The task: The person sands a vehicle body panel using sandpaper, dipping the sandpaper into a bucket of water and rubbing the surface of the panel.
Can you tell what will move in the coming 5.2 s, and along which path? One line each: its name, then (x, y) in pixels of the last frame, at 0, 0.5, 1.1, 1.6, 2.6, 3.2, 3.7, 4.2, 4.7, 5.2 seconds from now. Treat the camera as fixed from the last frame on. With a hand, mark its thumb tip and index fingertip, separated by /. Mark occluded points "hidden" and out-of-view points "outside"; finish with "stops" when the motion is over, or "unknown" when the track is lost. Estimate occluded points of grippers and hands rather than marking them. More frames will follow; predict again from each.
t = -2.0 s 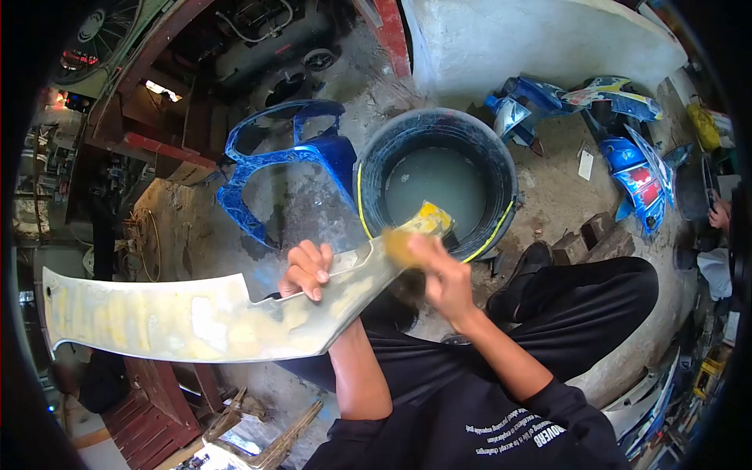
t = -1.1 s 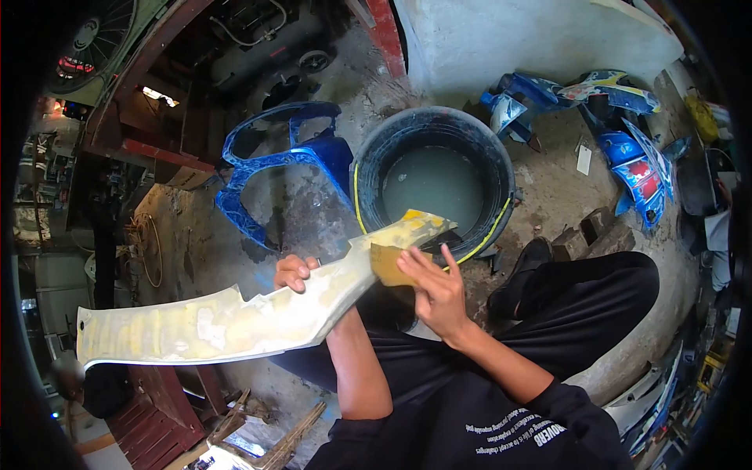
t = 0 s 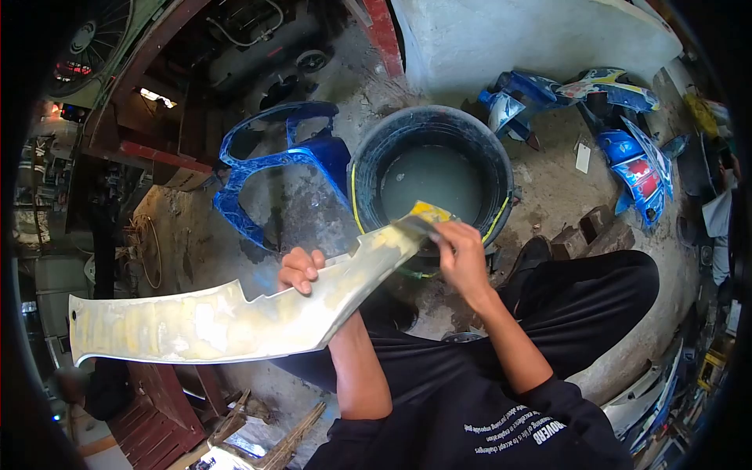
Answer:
long white and yellow body panel: (239, 323) (237, 325) (233, 327) (230, 329) (249, 279) (250, 279) (241, 289) (239, 326) (241, 334) (239, 342)
yellow-backed sandpaper: (423, 228) (413, 233) (403, 231) (400, 228) (437, 180) (398, 210) (397, 225) (395, 235) (402, 220) (422, 215)
left hand: (297, 296)/(307, 293) (288, 295)/(303, 293) (292, 290)/(307, 298) (293, 295)/(308, 301) (346, 250)/(355, 250) (349, 244)/(357, 248) (350, 255)/(352, 255) (339, 294)/(346, 288) (333, 296)/(341, 297) (330, 304)/(338, 300)
right hand: (441, 238)/(432, 229) (439, 240)/(431, 229) (432, 247)/(418, 234) (431, 246)/(415, 235) (434, 177)/(431, 178) (409, 223)/(402, 210) (407, 243)/(401, 224) (397, 251)/(389, 220) (402, 228)/(400, 202) (415, 225)/(410, 198)

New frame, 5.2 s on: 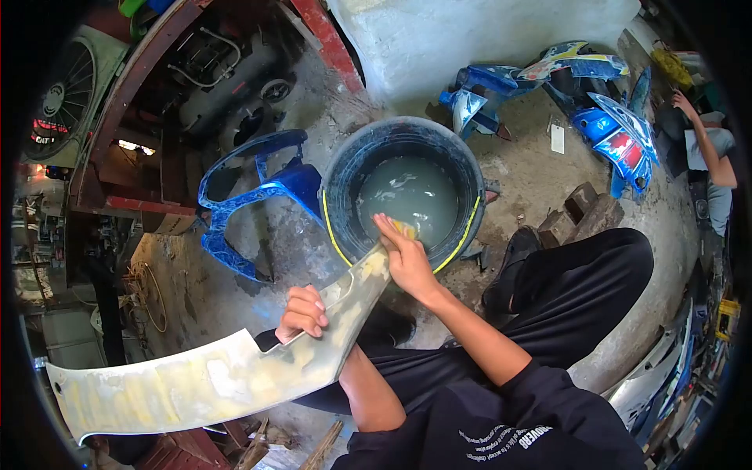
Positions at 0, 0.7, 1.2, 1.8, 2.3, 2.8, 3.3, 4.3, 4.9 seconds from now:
yellow-backed sandpaper: (394, 230) (383, 269) (395, 242) (382, 257) (386, 248) (384, 261) (374, 270) (378, 258) (383, 254)
right hand: (388, 241)/(380, 216) (390, 274)/(373, 255) (394, 246)/(391, 235) (408, 267)/(386, 255) (403, 265)/(383, 249) (405, 271)/(383, 260) (394, 280)/(374, 270) (400, 264)/(381, 258) (400, 269)/(380, 263)

